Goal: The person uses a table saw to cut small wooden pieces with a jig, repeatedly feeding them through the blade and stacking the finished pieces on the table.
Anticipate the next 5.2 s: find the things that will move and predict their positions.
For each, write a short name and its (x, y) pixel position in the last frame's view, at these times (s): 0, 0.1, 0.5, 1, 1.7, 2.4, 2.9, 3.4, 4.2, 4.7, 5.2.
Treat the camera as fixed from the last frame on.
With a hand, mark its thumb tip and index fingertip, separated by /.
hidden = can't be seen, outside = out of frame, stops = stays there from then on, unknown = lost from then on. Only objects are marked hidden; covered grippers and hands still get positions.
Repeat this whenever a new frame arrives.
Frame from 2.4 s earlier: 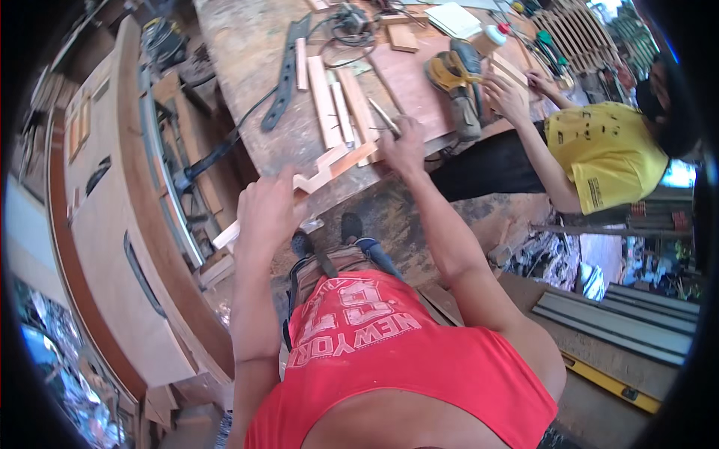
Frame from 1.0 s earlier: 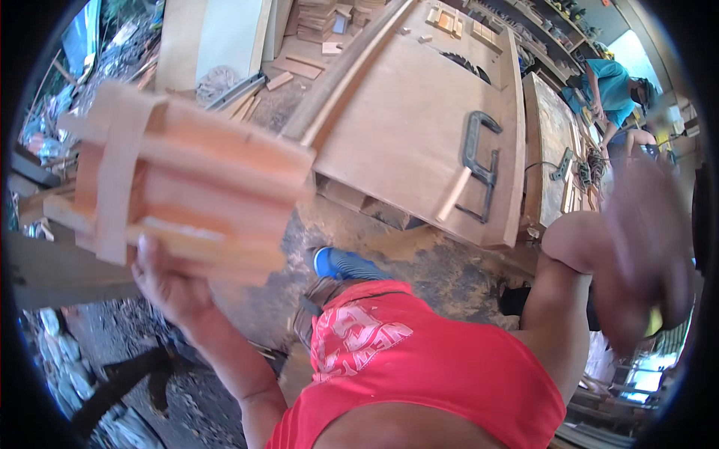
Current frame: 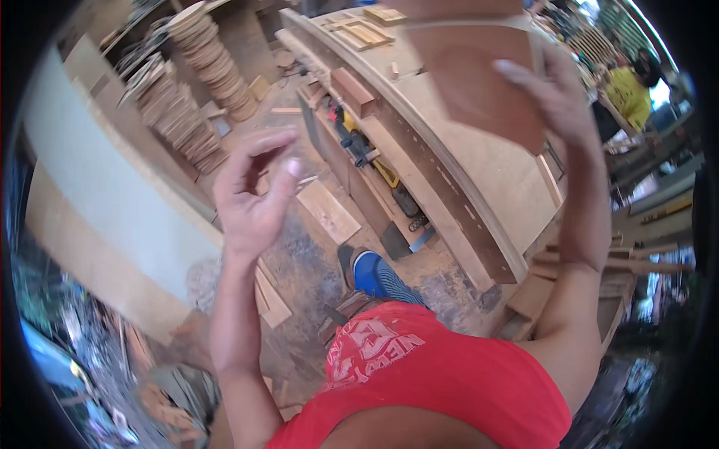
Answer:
wooden stand with round recess: (477, 62) (520, 59) (484, 105) (457, 118) (427, 100) (425, 84) (423, 100) (413, 117) (408, 120) (406, 122) (412, 115)
plywood crosscut sled: (449, 123) (449, 123) (449, 123) (449, 123) (449, 123) (422, 90) (411, 71) (412, 79) (413, 72) (416, 67) (419, 60)
small wooden block: (394, 70) (394, 70) (395, 66) (373, 72) hidden hidden hidden hidden hidden hidden hidden
left hand: (295, 165)/(289, 135) (292, 108)/(295, 92) (376, 67)/(395, 63) (368, 66)/(375, 69) (237, 94)/(229, 87) (321, 31)/(324, 15) (328, 23)/(327, 32) (316, 14)/(308, 27) (314, 13)/(302, 24) (313, 14)/(306, 23) outside
right hand: (500, 63)/(492, 40) (540, 69)/(540, 51) (496, 100)/(497, 103) (468, 107)/(470, 111) (434, 89)/(441, 88) (390, 110)/(417, 92) (396, 112)/(411, 103) (393, 104)/(406, 102) (384, 96)/(404, 102) (384, 99)/(405, 103) (396, 99)/(407, 99)

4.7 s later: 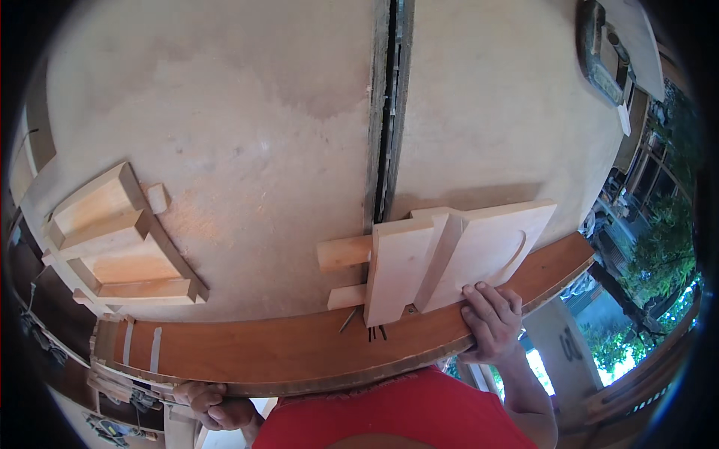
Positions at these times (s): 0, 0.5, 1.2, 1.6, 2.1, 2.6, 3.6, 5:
wooden stand with round recess: (452, 259) (451, 249) (452, 249) (456, 254) (457, 255) (457, 255) (457, 257) (465, 172)
plywood crosscut sled: (371, 191) (373, 196) (373, 196) (373, 196) (373, 196) (373, 196) (373, 196) (312, 103)
left hand: (214, 413)/(212, 395) (194, 439)/(138, 412) (244, 322)/(227, 289) (310, 279)/(329, 238) (310, 274)/(325, 240) (310, 277)/(326, 242) (312, 280)/(326, 243) (258, 307)/(226, 285)
right hand: (455, 335)/(472, 312) (467, 328)/(471, 309) (462, 327)/(470, 309) (455, 335)/(471, 308) (462, 328)/(470, 307) (461, 331)/(470, 306) (461, 331)/(470, 306) (472, 266)/(479, 229)

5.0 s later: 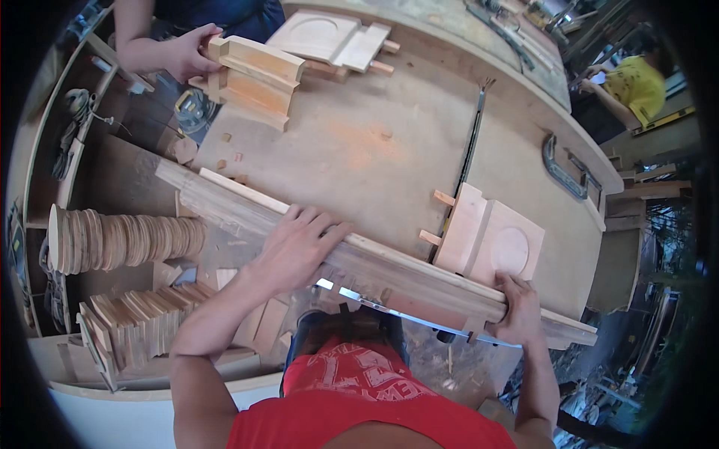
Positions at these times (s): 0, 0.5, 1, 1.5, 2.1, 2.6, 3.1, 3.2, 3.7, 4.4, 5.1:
wooden stand with round recess: (490, 239) (495, 237) (500, 227) (498, 233) (498, 231) (498, 229) (500, 228) (500, 227) (498, 224) (500, 220) (497, 212)
plywood crosscut sled: (433, 174) (439, 173) (447, 172) (447, 172) (453, 188) (457, 181) (455, 181) (455, 179) (454, 179) (458, 171) (463, 159)
left hand: (339, 270)/(347, 226) (285, 250)/(270, 227) (312, 220)/(334, 212) (335, 224)/(351, 220) (283, 222)/(267, 179) (287, 215)/(276, 180) (286, 213)/(277, 179) (286, 212)/(278, 178) (284, 207)/(277, 172) (286, 196)/(280, 164) (277, 297)/(290, 287)
right hand: (490, 320)/(497, 281) (501, 312)/(505, 272) (502, 306)/(505, 264) (499, 304)/(499, 269) (498, 306)/(500, 268) (496, 300)/(501, 262) (499, 298)/(502, 260) (501, 298)/(502, 259) (499, 292)/(502, 258) (499, 283)/(504, 254) (492, 268)/(501, 238)

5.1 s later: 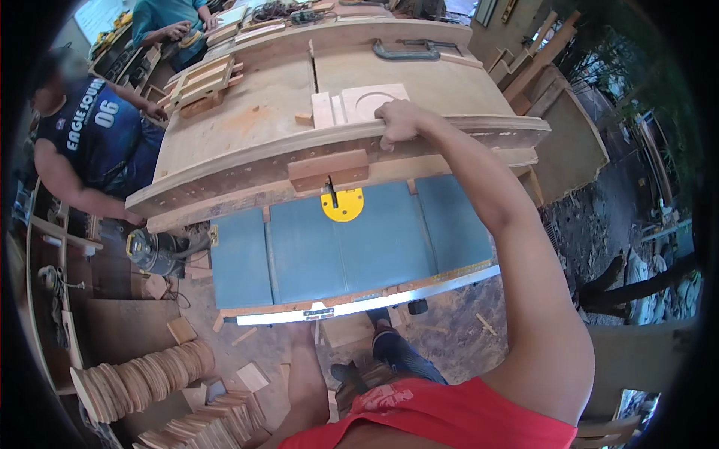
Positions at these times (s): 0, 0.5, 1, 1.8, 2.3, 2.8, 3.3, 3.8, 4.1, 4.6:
wooden stand with round recess: (359, 104) (360, 102) (378, 154) (443, 203) (479, 215) (474, 219) (427, 255) (402, 260) (407, 263) (415, 251)
plywood crosscut sled: (320, 99) (323, 96) (327, 140) (344, 213) (344, 213) (340, 222) (332, 217) (339, 224) (337, 222) (335, 219)
short wooden offcut: (303, 118) (303, 118) (303, 118) (332, 248) hidden hidden hidden hidden hidden hidden
short wooden offcut: (316, 138) (316, 138) (316, 138) (340, 278) hidden hidden hidden hidden hidden hidden
left hand: (259, 325)/(270, 314) (173, 207)/(166, 181) (203, 251)/(197, 220) (328, 291)/(329, 251) (272, 295)/(274, 286) (198, 321)/(194, 310) (242, 332)/(235, 323) (248, 325)/(236, 316) (246, 330)/(234, 319) (215, 338)/(205, 316)
right hand: (394, 147)/(388, 126) (391, 145)/(382, 124) (408, 214)/(402, 185) (462, 196)/(456, 176) (503, 240)/(509, 228) (490, 254)/(475, 238) (443, 228)/(442, 196) (433, 244)/(427, 206) (430, 243)/(431, 203) (448, 312)/(442, 270)

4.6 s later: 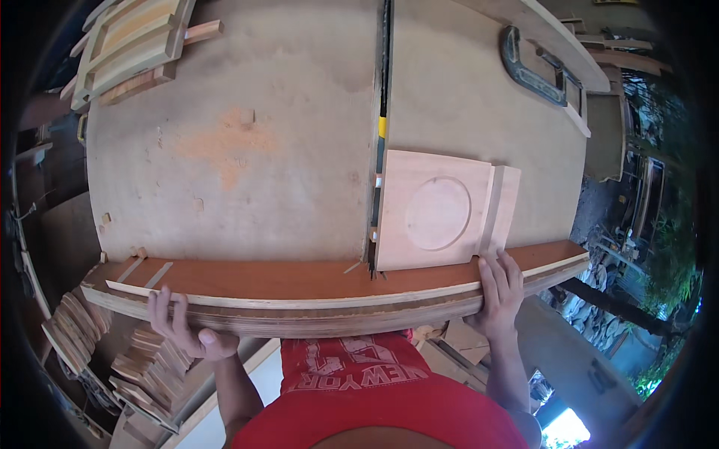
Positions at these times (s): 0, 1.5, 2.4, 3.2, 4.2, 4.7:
wooden stand with round recess: (445, 211) (446, 228) (442, 230) (451, 238) (456, 233) (457, 230)
plywood crosscut sled: (371, 157) (371, 164) (375, 142) stops
left hand: (200, 338)/(175, 298) (137, 361)/(109, 312) (264, 233)/(245, 203) (375, 222)/(363, 199) (379, 218)/(367, 192) (379, 217)/(369, 191)
right hand: (460, 302)/(475, 264) (463, 301)/(475, 282) (501, 218)/(536, 186) (492, 227)/(526, 191) (493, 223)/(527, 187) (493, 223)/(529, 186)

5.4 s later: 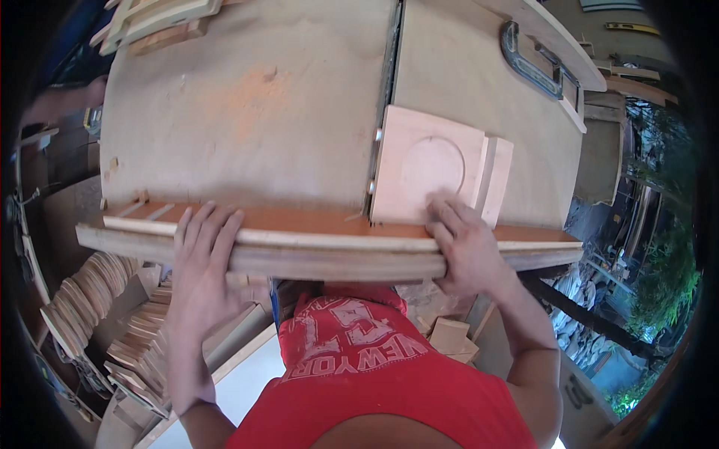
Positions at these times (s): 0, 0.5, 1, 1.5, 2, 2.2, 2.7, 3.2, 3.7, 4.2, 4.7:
wooden stand with round recess: (440, 172) (438, 168) (440, 153) (439, 157) (440, 156) (440, 158) (445, 153) (446, 151) (446, 151) (435, 124) (446, 130)
plywood crosscut sled: (368, 135) (346, 138) (359, 80) (359, 80) (363, 80) (366, 85) (371, 68) (378, 58) (380, 45) (370, 15) (383, 19)
left hand: (261, 279)/(235, 214) (231, 261)/(208, 240) (241, 154)/(259, 137) (259, 158)/(278, 147) (225, 189)/(234, 177) (161, 245)/(130, 235) (204, 218)/(159, 182) (196, 213)/(156, 184) (191, 201)/(156, 175) (169, 215)/(132, 196) (253, 230)/(274, 211)
right hand: (442, 268)/(434, 224) (441, 260)/(433, 222) (447, 244)/(436, 180) (440, 236)/(430, 191) (437, 241)/(434, 203) (439, 246)/(431, 202) (441, 240)/(433, 199) (443, 238)/(434, 195) (440, 227)/(437, 180) (440, 188)/(435, 144) (439, 185)/(436, 146)

